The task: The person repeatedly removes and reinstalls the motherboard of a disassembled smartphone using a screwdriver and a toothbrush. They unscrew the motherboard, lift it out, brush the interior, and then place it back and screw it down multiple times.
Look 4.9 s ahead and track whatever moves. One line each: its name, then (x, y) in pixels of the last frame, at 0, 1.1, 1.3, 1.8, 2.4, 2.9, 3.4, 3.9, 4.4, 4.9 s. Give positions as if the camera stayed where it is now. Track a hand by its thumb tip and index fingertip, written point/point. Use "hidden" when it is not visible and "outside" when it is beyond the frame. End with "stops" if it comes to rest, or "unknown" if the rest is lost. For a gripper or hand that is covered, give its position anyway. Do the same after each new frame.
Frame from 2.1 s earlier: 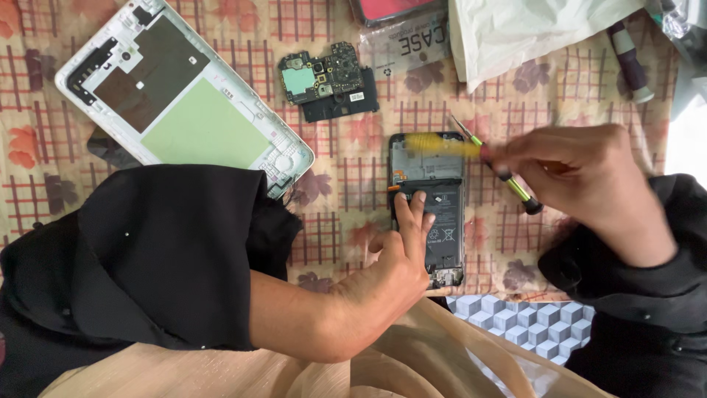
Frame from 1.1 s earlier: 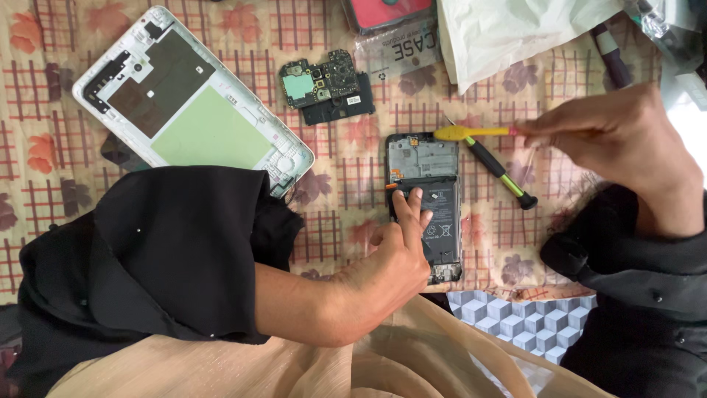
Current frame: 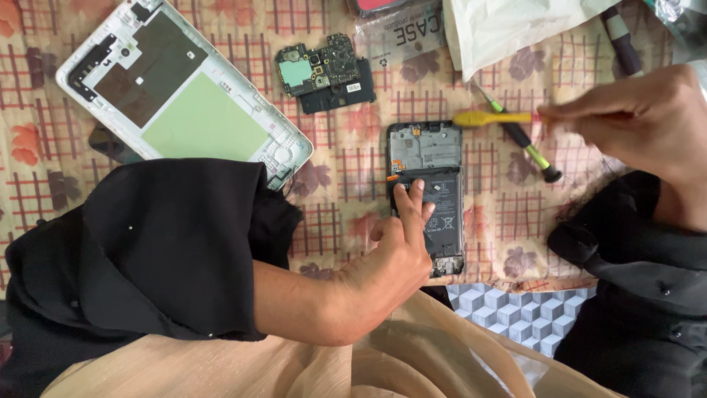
yellow and pink toothbrush: (548, 117) (527, 140) (511, 146) (486, 163) (489, 154) (479, 146) (515, 131) (541, 132) (519, 140) (553, 126)
left hand: (384, 243)/(396, 211) (385, 244)/(387, 213) (385, 239)/(392, 210) (379, 230)/(383, 206) (383, 229)/(387, 204) (377, 232)/(374, 215) (382, 233)/(378, 213) (374, 225)/(404, 199) (369, 227)/(423, 198) (371, 228)/(421, 197)
right hand: (574, 116)/(560, 113) (544, 138)/(538, 136) (519, 152)/(511, 149) (497, 178)/(484, 168) (490, 169)/(480, 156) (481, 146)/(475, 137) (520, 146)/(515, 134) (541, 137)/(539, 130) (536, 145)/(529, 141) (569, 136)/(556, 133)

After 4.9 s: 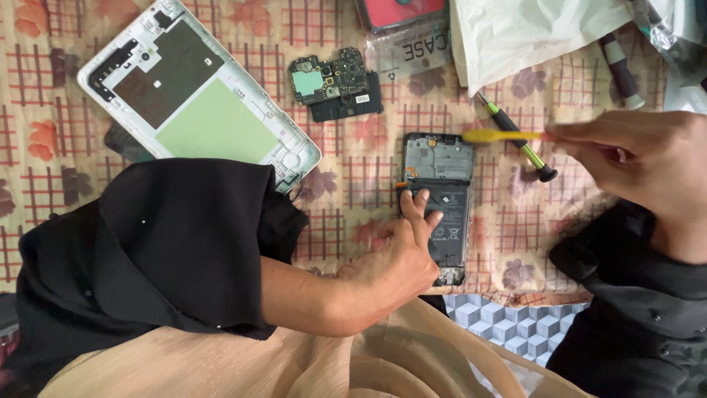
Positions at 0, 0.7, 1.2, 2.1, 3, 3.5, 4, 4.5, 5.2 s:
yellow and pink toothbrush: (558, 137) (532, 177) (504, 167) (520, 150) (590, 104) (577, 109) stops
phone motherboard: (328, 76) (328, 76) (328, 76) (328, 76) (328, 76) (364, 103) (399, 128) (431, 152) (425, 152)
left hand: (377, 230)/(427, 201) (387, 237)/(425, 206) (386, 240)/(428, 207) (367, 229)/(426, 202) (371, 237)/(422, 205) (320, 98)/(331, 42) (336, 108)/(327, 85) (436, 175)/(436, 124) (415, 162)/(422, 122)
right hand: (573, 147)/(560, 145) (546, 191)/(534, 178) (509, 175)/(506, 173) (528, 150)/(521, 157) (568, 111)/(589, 101) (537, 135)/(531, 137) (527, 155)/(514, 149) stops

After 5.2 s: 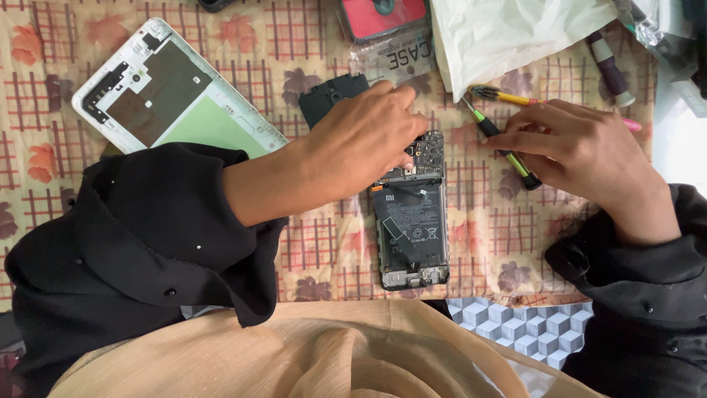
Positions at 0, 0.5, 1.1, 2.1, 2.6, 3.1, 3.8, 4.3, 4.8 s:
green and black screwdriver: (500, 143) (500, 143) (500, 143) (486, 165) stops
left hand: (400, 166)/(405, 128) (414, 145)/(405, 141) (406, 149)/(399, 136) (413, 181)/(413, 163) (403, 178)/(395, 175) (384, 182)/(402, 175) (385, 177)/(401, 173) (393, 184)/(405, 175) (397, 186)/(396, 189)
right hand: (513, 155)/(493, 146) (515, 156)/(495, 146) (513, 155)/(496, 147) (495, 188)/(494, 163) stops

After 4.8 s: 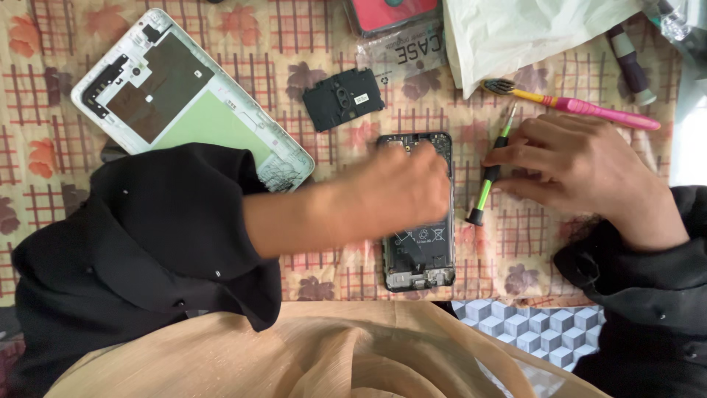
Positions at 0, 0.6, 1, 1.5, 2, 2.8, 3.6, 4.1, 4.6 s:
left hand: (405, 185)/(403, 188) (420, 167)/(424, 166) (421, 169)/(419, 166) (430, 163)/(427, 158) (388, 200)/(377, 176) (387, 171)/(384, 159) (389, 180)/(382, 157) stops
right hand: (502, 188)/(500, 162) (499, 192)/(498, 163) (499, 189)/(497, 160) (496, 186)/(491, 162) (496, 192)/(492, 163) (498, 187)/(495, 164) (565, 115)/(580, 87) (601, 93)/(608, 75) (600, 94)/(598, 80)

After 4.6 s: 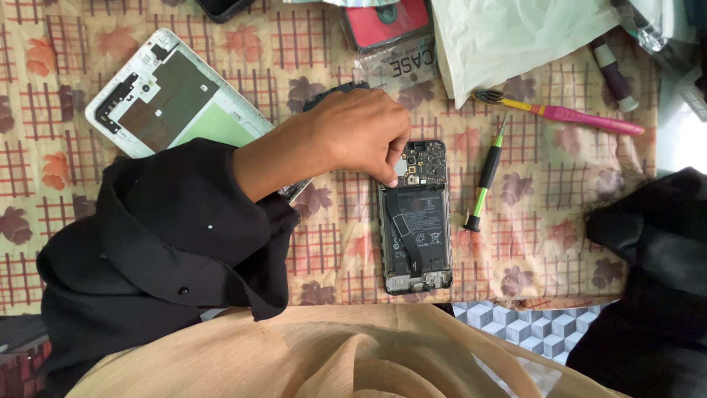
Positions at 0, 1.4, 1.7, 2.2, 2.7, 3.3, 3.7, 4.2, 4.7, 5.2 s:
green and black screwdriver: (489, 171) (531, 152) (525, 149) (518, 153) (515, 156) (516, 156) (517, 157) (520, 149) (506, 138) (474, 141)
black plastic motherboard cover: (336, 94) (363, 112) (362, 112) (363, 113) (423, 145) (410, 160) stops
left hand: (384, 183)/(380, 161) (348, 134)/(351, 74) (348, 132)/(357, 71) (353, 139)/(360, 76) (420, 169)/(421, 116) (400, 180)/(405, 150) (400, 164)/(414, 150) (405, 177)/(418, 147) (410, 179)/(429, 145) (409, 180)/(427, 146)
right hand: (583, 98)/(581, 85) (508, 167)/(576, 123) (493, 179)/(560, 127) (491, 185)/(537, 144) (492, 183)/(533, 147) (489, 183)/(535, 140) (488, 187)/(536, 146) (494, 179)/(545, 130) (467, 158)/(563, 110) (442, 156)/(509, 123)

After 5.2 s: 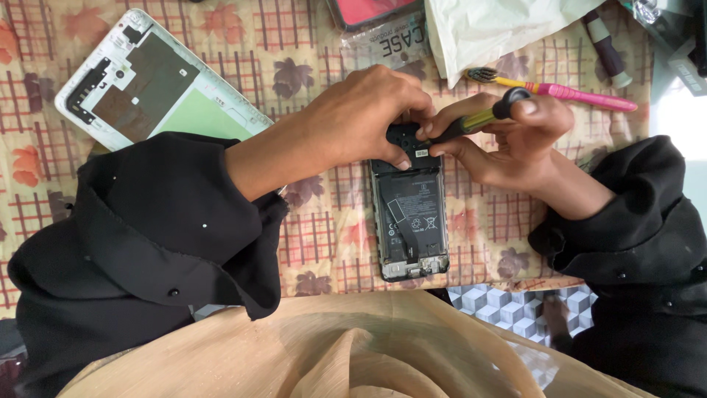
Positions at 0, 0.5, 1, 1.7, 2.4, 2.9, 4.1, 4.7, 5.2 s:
green and black screwdriver: (473, 122) (470, 131) (474, 111) (473, 105) (480, 107) (470, 109) (479, 114) (476, 110) (470, 115)
left hand: (404, 167)/(422, 130) (405, 164)/(422, 125) (408, 109)/(414, 99) (475, 376)/(475, 347) (392, 167)/(378, 123) (395, 170)/(384, 136) (400, 157)/(385, 120) (395, 152)/(383, 116) (391, 149)/(380, 116)
right hand: (438, 139)/(512, 101) (438, 163)/(493, 107) (447, 147)/(508, 90) (447, 150)/(521, 87) (443, 148)/(514, 89) (445, 135)/(499, 89) (443, 136)/(517, 81) (459, 129)/(510, 83) (450, 146)/(508, 93)

